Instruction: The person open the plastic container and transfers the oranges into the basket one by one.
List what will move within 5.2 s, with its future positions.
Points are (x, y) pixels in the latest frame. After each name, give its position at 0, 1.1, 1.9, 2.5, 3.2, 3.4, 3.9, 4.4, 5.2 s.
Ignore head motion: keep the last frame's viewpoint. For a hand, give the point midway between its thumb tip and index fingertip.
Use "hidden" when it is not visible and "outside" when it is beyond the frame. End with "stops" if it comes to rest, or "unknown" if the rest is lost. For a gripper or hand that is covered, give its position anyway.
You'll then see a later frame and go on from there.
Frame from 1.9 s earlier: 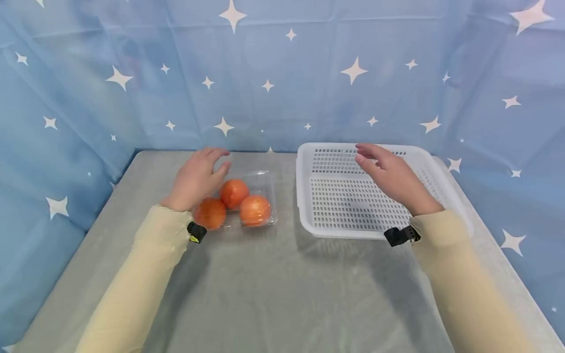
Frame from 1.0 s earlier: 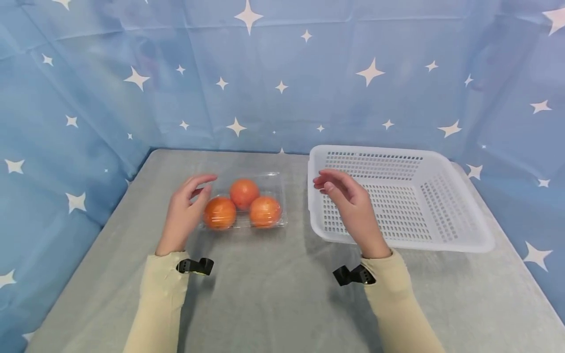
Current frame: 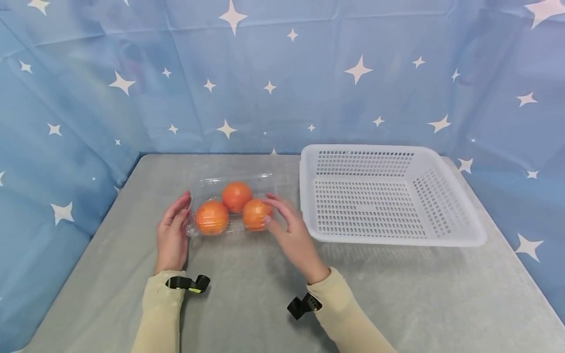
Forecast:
left hand: (193, 203) (201, 202) (209, 212) stops

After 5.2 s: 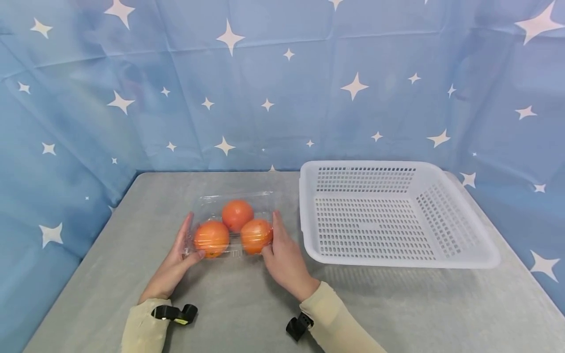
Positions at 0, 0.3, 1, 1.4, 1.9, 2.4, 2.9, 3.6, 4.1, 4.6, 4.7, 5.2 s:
clear plastic clamshell container: (234, 225) (234, 224) (233, 224) (234, 224) (234, 224) (233, 223) (233, 222) (234, 223) (233, 226) (231, 229) (231, 229) (224, 231)
left hand: (204, 234) (204, 234) (204, 234) (204, 234) (204, 233) (202, 231) (201, 228) (200, 219) (198, 214) (194, 215) (194, 215) (183, 215)
right hand: (279, 228) (278, 227) (275, 226) (276, 226) (277, 226) (274, 226) (275, 225) (278, 221) (278, 212) (276, 206) (277, 207) (270, 210)

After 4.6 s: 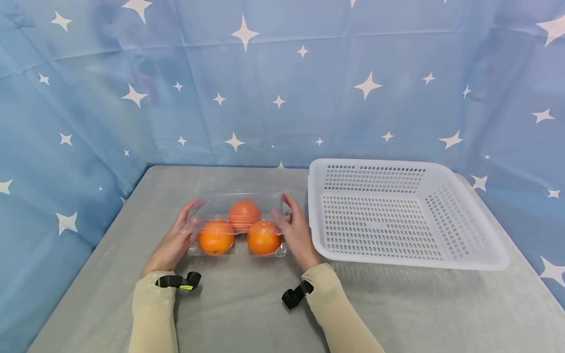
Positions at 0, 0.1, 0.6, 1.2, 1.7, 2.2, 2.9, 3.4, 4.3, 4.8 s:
right hand: (285, 203) (286, 204) (279, 206) (280, 208) (282, 213) (277, 215) (278, 211) stops

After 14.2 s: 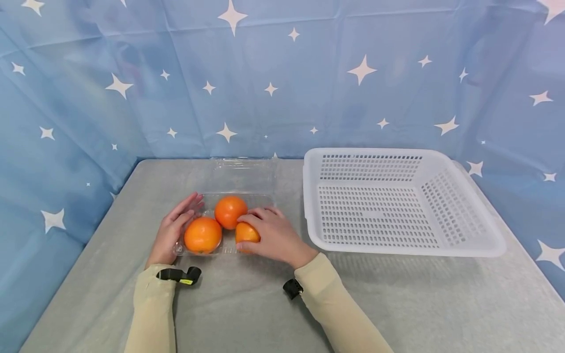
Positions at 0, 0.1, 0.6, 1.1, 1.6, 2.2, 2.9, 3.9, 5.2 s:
orange: (250, 233) (250, 233) (250, 233) (250, 234) (249, 231) (248, 227) (238, 229) (239, 225) (288, 208)
right hand: (244, 236) (244, 237) (245, 236) (248, 236) (244, 232) (243, 227) (233, 232) (236, 227) (289, 210)

